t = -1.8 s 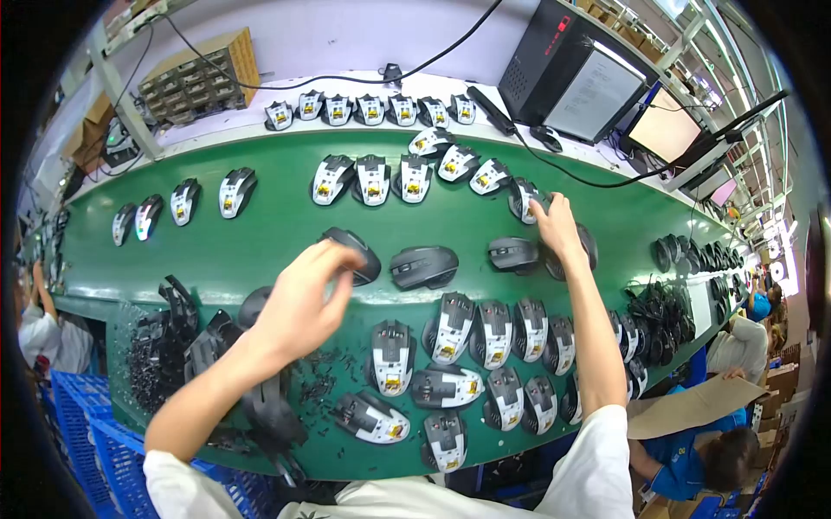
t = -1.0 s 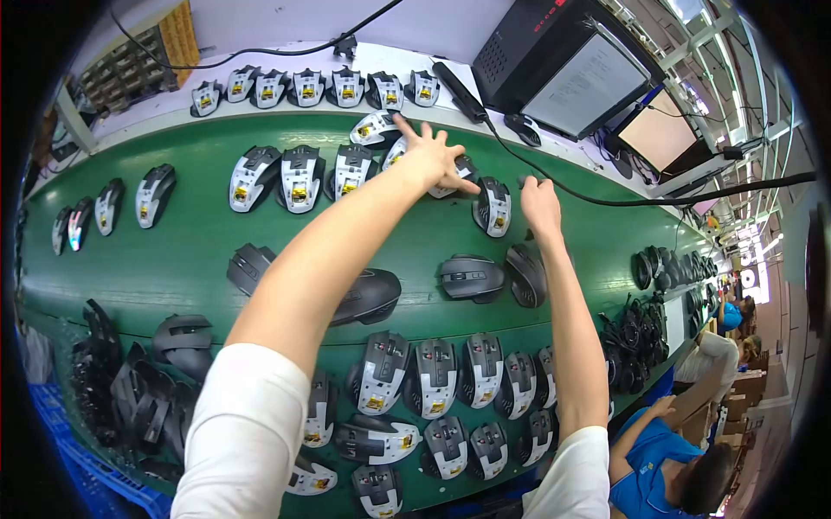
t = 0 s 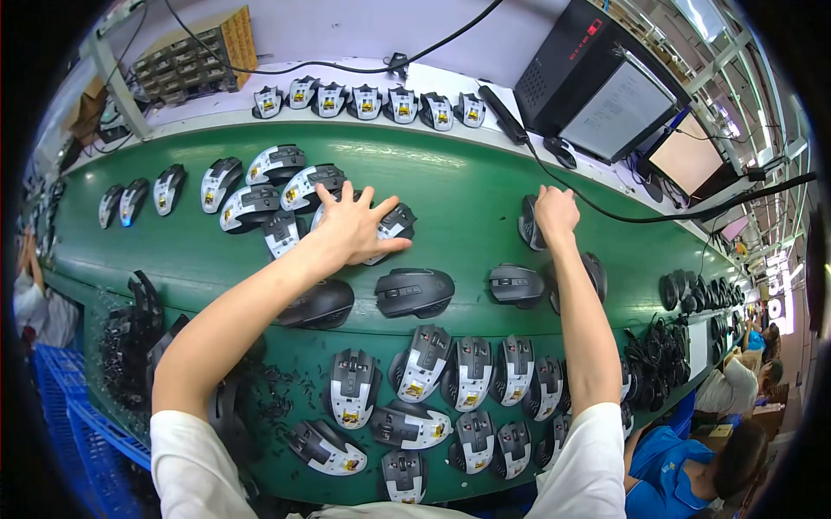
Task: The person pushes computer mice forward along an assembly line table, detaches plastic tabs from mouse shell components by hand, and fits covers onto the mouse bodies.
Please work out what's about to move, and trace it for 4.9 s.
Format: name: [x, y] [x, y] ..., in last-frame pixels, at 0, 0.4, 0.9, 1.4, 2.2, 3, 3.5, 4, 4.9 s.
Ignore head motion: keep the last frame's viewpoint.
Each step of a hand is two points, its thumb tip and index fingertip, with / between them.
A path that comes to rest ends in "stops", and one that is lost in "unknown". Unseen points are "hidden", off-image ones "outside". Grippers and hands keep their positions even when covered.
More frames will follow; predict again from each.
black and white mouse body: [534, 223] [535, 220] [364, 326] [256, 363] [209, 387] [484, 250] [475, 244] stops
black and white mouse body: [283, 236] [274, 257] stops
black mouse top cover: [534, 218] [534, 212] [363, 317] [252, 358] [204, 380] [486, 243] [479, 239] stops
black mouse top cover: [223, 314] [223, 314] [223, 314] [223, 314] hidden [246, 319] [249, 326] [274, 353] [266, 386]
black mouse top cover: hidden hidden hidden hidden hidden hidden [228, 321] [214, 331] [214, 331]
left hand: [406, 241]/[388, 201] [408, 242]/[387, 198] [354, 329]/[366, 308] [236, 395]/[234, 349] [172, 398]/[190, 345] [221, 360]/[220, 327] [221, 359]/[228, 328] [231, 407]/[210, 352] [231, 398]/[242, 381]
right hand: [536, 191]/[551, 198] [522, 212]/[542, 204] [372, 343]/[401, 281] [294, 396]/[305, 352] [244, 416]/[256, 370] [496, 255]/[497, 256] [441, 290]/[458, 280] [219, 401]/[247, 353] [233, 404]/[242, 373]

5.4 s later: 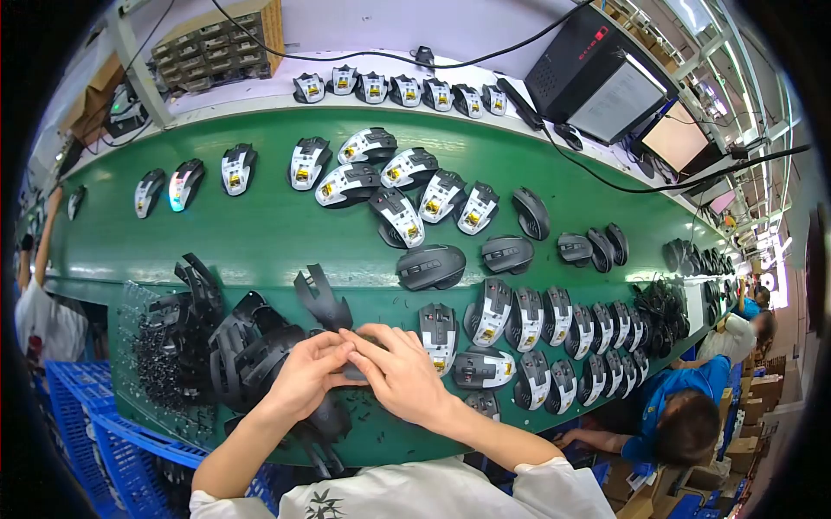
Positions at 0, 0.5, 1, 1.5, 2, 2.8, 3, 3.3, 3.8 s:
black and white mouse body: [530, 213] [530, 213] [530, 213] [530, 199] [506, 231] [479, 266] [443, 303] [350, 364] [350, 381]
black mouse top cover: [532, 209] [532, 209] [532, 209] [529, 197] [509, 226] [485, 263] [448, 300] [351, 361] [349, 376]
black mouse top cover: [353, 363] [352, 360] [367, 366] [360, 368] [359, 372] [349, 379] [331, 406] hidden hidden
left hand: [349, 347]/[355, 346] [339, 342]/[347, 339] [344, 349]/[348, 343] [337, 344]/[344, 340] [335, 349]/[342, 345] [332, 351]/[339, 345] [337, 363]/[342, 356] [361, 401]/[356, 378] [354, 406]/[342, 369]
right hand: [357, 359]/[350, 335] [347, 351]/[351, 345] [400, 298]/[396, 284] [515, 212]/[542, 202] [506, 212]/[513, 199] [501, 240]/[485, 224] [458, 276]/[441, 250] [355, 352]/[340, 323] [368, 372]/[361, 351]

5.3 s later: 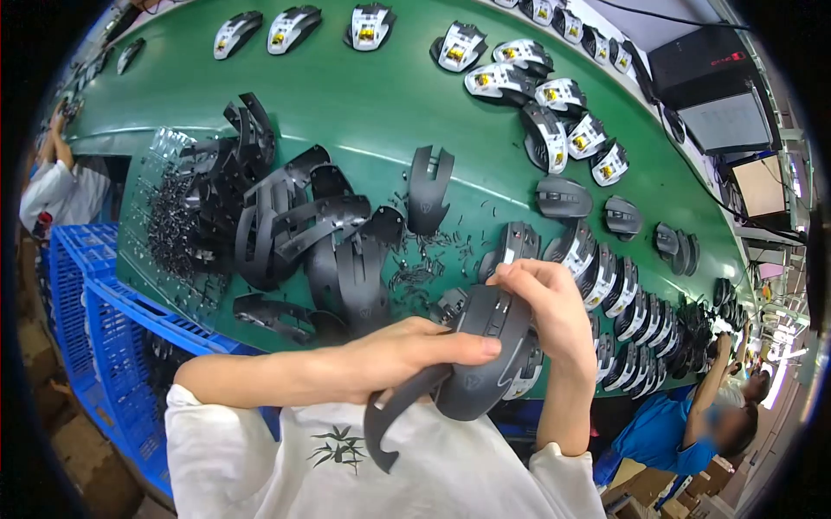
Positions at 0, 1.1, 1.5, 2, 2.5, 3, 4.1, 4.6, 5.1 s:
black and white mouse body: [486, 352] [468, 317] [461, 279] [652, 195] [666, 209] stops
black and white mouse body: [610, 163] [610, 163] [610, 163] [610, 163] [610, 163] [615, 170] [394, 222] [400, 210] [504, 131]
black mouse top cover: [483, 348] [473, 314] [469, 274] [653, 191] [668, 206] stops
black mouse top cover: [396, 413] [401, 391] [404, 363] [409, 323] [400, 242] [622, 165] [394, 214] [408, 200] [508, 126]
left hand: [490, 345]/[482, 382] [479, 358]/[463, 348] [462, 342]/[456, 308] [422, 233]/[429, 272] [343, 185]/[375, 192] [411, 274]/[427, 247] [378, 221]/[405, 199] [400, 238]/[405, 201] [379, 233]/[387, 205]
right hand: [501, 274]/[503, 298] [496, 305]/[487, 279] [447, 325]/[474, 257] [645, 187]/[667, 193] [406, 296]/[432, 224] [620, 159]/[632, 177] [409, 277]/[440, 216] [452, 238]/[447, 207] [444, 178]/[484, 207]

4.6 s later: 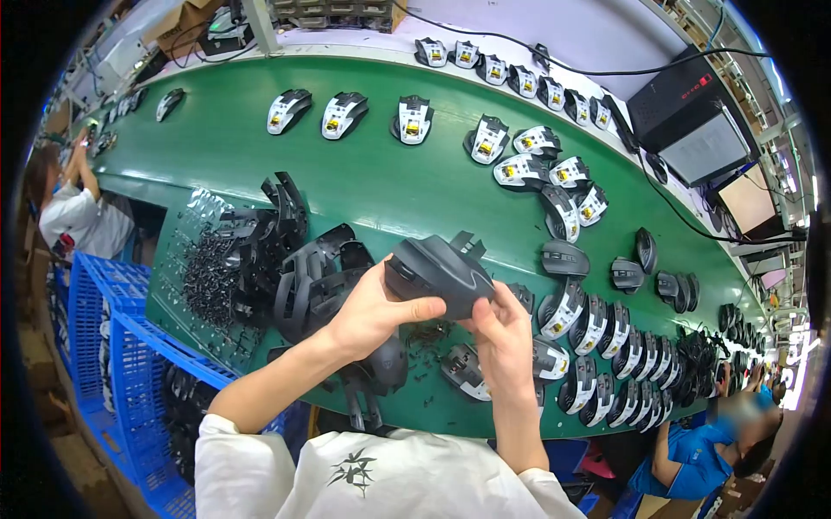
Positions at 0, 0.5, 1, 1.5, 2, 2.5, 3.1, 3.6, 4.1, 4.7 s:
black and white mouse body: [439, 278] [525, 213] stops
black and white mouse body: [560, 214] [560, 214] [560, 214] [560, 214] [560, 214] [571, 218] [578, 207] [457, 309] [446, 245] [443, 228]
black mouse top cover: [445, 270] [529, 209] stops
black mouse top cover: [467, 248] [451, 269] [432, 282] [435, 316] [529, 303] [572, 212] [580, 202] [461, 301] [448, 236] [444, 222]
left hand: [441, 299]/[442, 271] [419, 297]/[425, 274] [394, 250]/[415, 254] [419, 270]/[434, 283] [430, 333]/[437, 318] [435, 322]/[441, 310] [440, 308]/[442, 282] [442, 331]/[445, 278] [417, 280]/[407, 249] [387, 265]/[384, 239]
right hand: [479, 298]/[472, 275] [467, 251]/[500, 273] [420, 295]/[447, 266] [419, 331]/[442, 291] [512, 318]/[527, 280] [571, 211]/[587, 202] [574, 225]/[591, 190] [485, 336]/[487, 296] [475, 252]/[468, 239] [477, 235]/[461, 229]

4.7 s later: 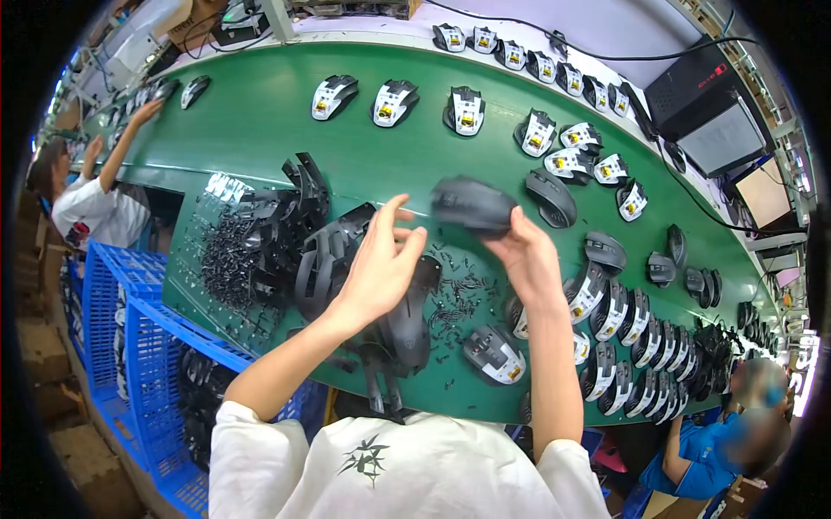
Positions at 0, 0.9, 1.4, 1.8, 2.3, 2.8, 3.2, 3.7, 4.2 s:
black and white mouse body: [475, 208] [533, 202] stops
black mouse top cover: [476, 201] [535, 197] stops
black mouse top cover: [408, 331] [484, 281] [474, 301] [466, 329] [649, 203] [637, 197] stops
left hand: [424, 241]/[419, 215] [466, 336]/[486, 339] [446, 261]/[455, 260] [443, 326]/[455, 304] [453, 300]/[461, 287] stops
right hand: [512, 214]/[494, 208] [493, 274]/[479, 276] [459, 307]/[488, 272] [474, 341]/[485, 299] [652, 192]/[657, 208] [628, 190]/[646, 206] [622, 193]/[652, 199] [623, 195]/[652, 206] [629, 199]/[656, 208]

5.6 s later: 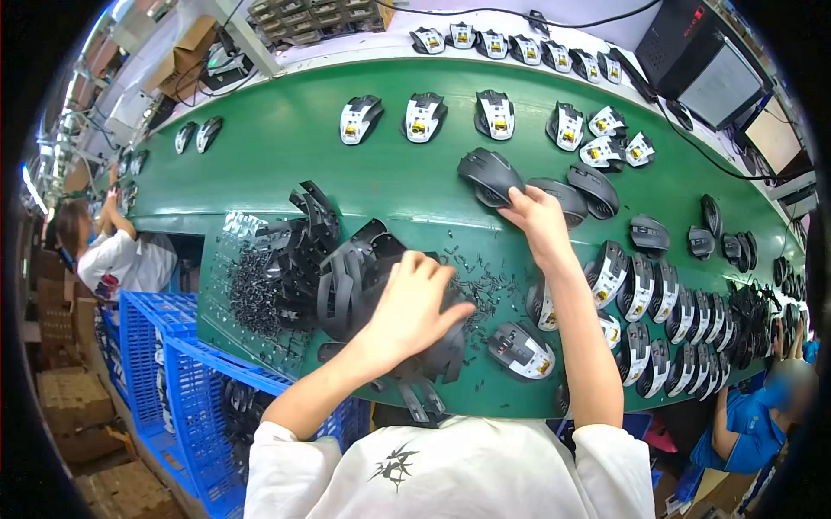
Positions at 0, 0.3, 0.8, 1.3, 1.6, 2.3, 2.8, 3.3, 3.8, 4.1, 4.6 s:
black and white mouse body: [639, 149] [639, 149] [639, 149] [639, 149] [639, 149] [639, 149] [639, 149] [643, 148] [452, 267] [445, 286] [439, 287]
black mouse top cover: [444, 350] [446, 351] [457, 319] [485, 311] [484, 306] [484, 309] [659, 146] [645, 143] [460, 265] [453, 280] [447, 278]
left hand: [458, 303]/[448, 266] [464, 317]/[454, 283] [459, 290]/[454, 279] [471, 294]/[469, 290] [471, 287]/[470, 275] [464, 312]/[466, 294] [450, 282]/[452, 277] [439, 283]/[442, 281] [434, 275]/[444, 249] [441, 309]/[447, 270] [440, 316]/[433, 262]
right hand: [517, 193]/[511, 195] [488, 299]/[498, 298] [435, 350]/[472, 310] [473, 317]/[506, 280] [469, 318]/[500, 289] [487, 337]/[488, 285] [651, 130]/[664, 142] [637, 140]/[660, 154] [472, 300]/[478, 235] [470, 321]/[476, 284] [474, 312]/[474, 279]

